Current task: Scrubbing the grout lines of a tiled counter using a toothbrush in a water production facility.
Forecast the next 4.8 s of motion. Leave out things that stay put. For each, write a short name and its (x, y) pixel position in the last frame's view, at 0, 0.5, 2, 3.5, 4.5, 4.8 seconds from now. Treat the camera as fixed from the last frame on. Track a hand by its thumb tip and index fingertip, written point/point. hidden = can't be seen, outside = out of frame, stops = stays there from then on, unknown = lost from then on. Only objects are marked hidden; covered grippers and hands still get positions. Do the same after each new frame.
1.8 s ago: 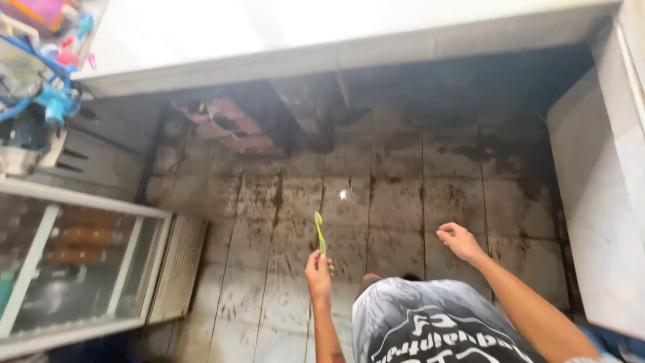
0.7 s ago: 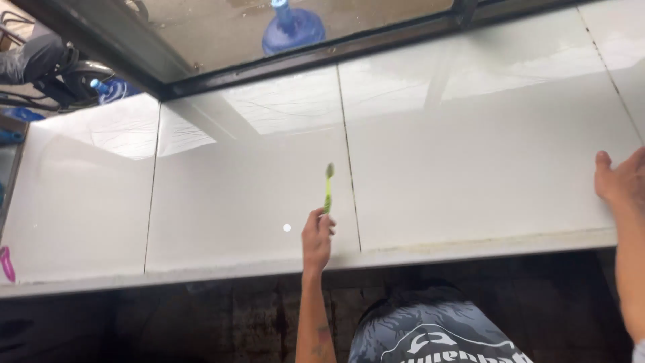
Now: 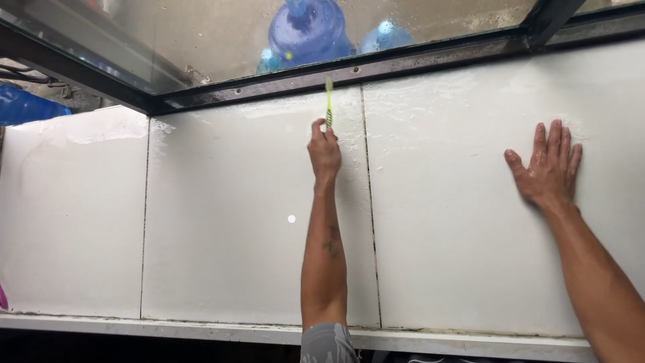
green toothbrush: (329, 105) (368, 80) (304, 99) (303, 81) (348, 73) (410, 72)
left hand: (327, 132)/(327, 124) (362, 104)/(363, 97) (311, 121)/(310, 118) (294, 90)/(290, 92) (335, 89)/(334, 95) (392, 97)/(395, 101)

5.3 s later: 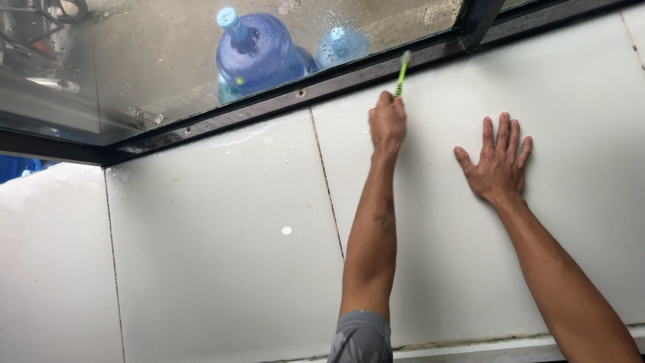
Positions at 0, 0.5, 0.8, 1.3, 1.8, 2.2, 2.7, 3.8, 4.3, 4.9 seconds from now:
green toothbrush: (401, 77) (460, 59) (455, 67) (456, 65) (452, 64) (449, 72) (459, 88) (280, 131) (238, 151) (213, 149)
left hand: (396, 101)/(397, 107) (459, 84)/(458, 75) (450, 89)/(451, 81) (450, 89)/(454, 80) (448, 83)/(451, 75) (442, 96)/(445, 86) (446, 103)/(445, 94) (275, 149)/(272, 157) (238, 166)/(238, 174) (206, 163)/(204, 165)

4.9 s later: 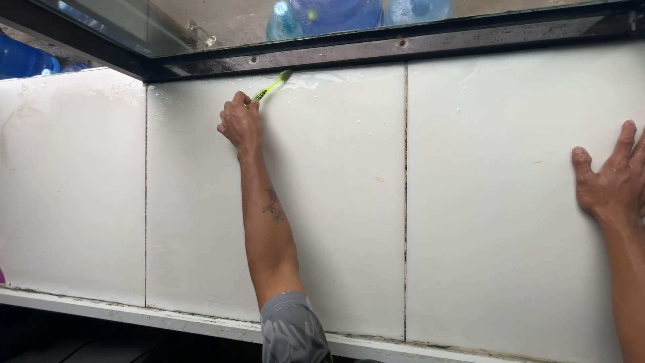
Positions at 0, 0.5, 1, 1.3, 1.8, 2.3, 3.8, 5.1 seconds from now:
green toothbrush: (269, 89) (367, 75) (382, 126) (381, 121) (387, 72) (382, 134) (385, 202) (390, 268)
left hand: (258, 102)/(255, 105) (350, 88)/(342, 92) (360, 121)/(353, 125) (360, 117)/(350, 119) (364, 83)/(354, 85) (359, 130)/(350, 132) (360, 202)/(350, 205) (366, 265)/(355, 263)

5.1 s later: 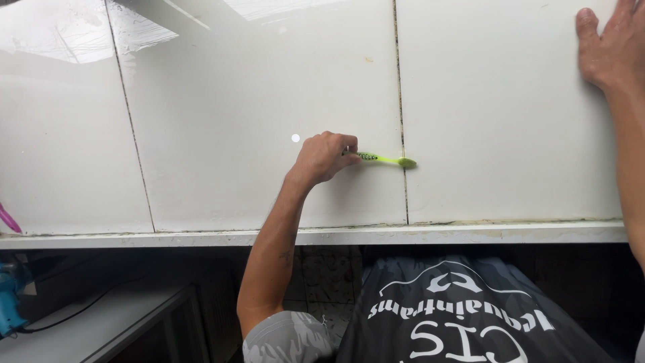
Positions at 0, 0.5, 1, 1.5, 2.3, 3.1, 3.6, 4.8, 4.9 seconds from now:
green toothbrush: (382, 159) (383, 160) (385, 183) (384, 208) (375, 135) (370, 25) outside outside outside
left hand: (358, 159)/(346, 160) (351, 163)/(350, 166) (356, 184)/(354, 187) (357, 198)/(354, 196) (347, 138)/(344, 138) (342, 53)/(339, 52) outside outside outside

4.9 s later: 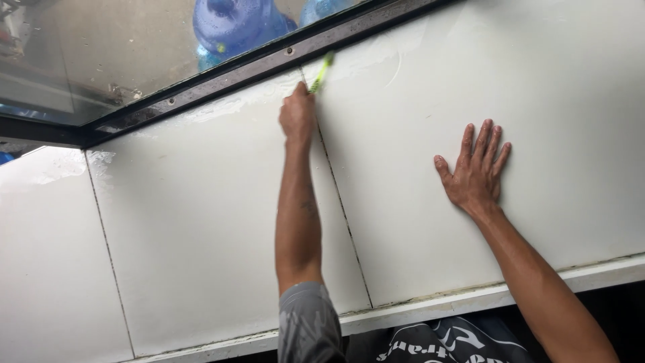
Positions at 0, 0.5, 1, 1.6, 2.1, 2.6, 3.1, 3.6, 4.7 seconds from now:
green toothbrush: (321, 76) (328, 68) (418, 38) (500, 2) outside outside (595, 29) outside (620, 44)
left hand: (314, 96)/(311, 95) (322, 91)/(318, 93) (405, 65)/(399, 67) (475, 32)/(470, 33) (496, 14)/(486, 17) outside (566, 29)/(557, 27) outside (588, 64)/(577, 63)
right hand: (436, 158)/(469, 128) (432, 158)/(465, 128) (473, 163)/(486, 128) outside outside outside outside outside outside

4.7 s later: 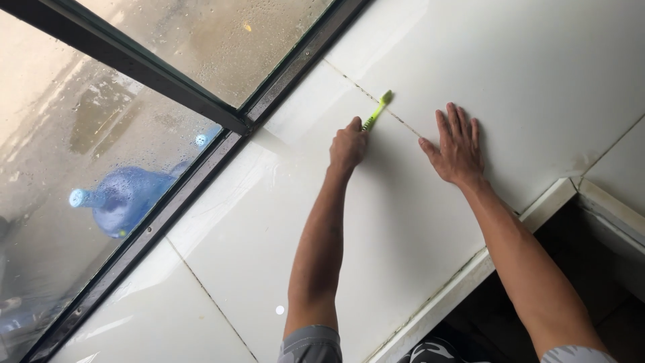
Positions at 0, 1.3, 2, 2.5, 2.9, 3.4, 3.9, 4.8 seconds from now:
green toothbrush: (377, 112) (467, 255) (519, 200) (547, 178) (558, 164) (553, 132) (535, 148) (535, 168)
left hand: (366, 134)/(362, 133) (445, 269)/(439, 266) (484, 211)/(485, 210) (515, 181)/(508, 180) (524, 155)/(516, 152) (517, 138)/(512, 135) (502, 143)/(497, 142) (505, 172)/(492, 173)
right hand: (421, 139)/(439, 114) (562, 188)/(581, 174) (577, 185)/(612, 159) (631, 212)/outside outside outside outside outside

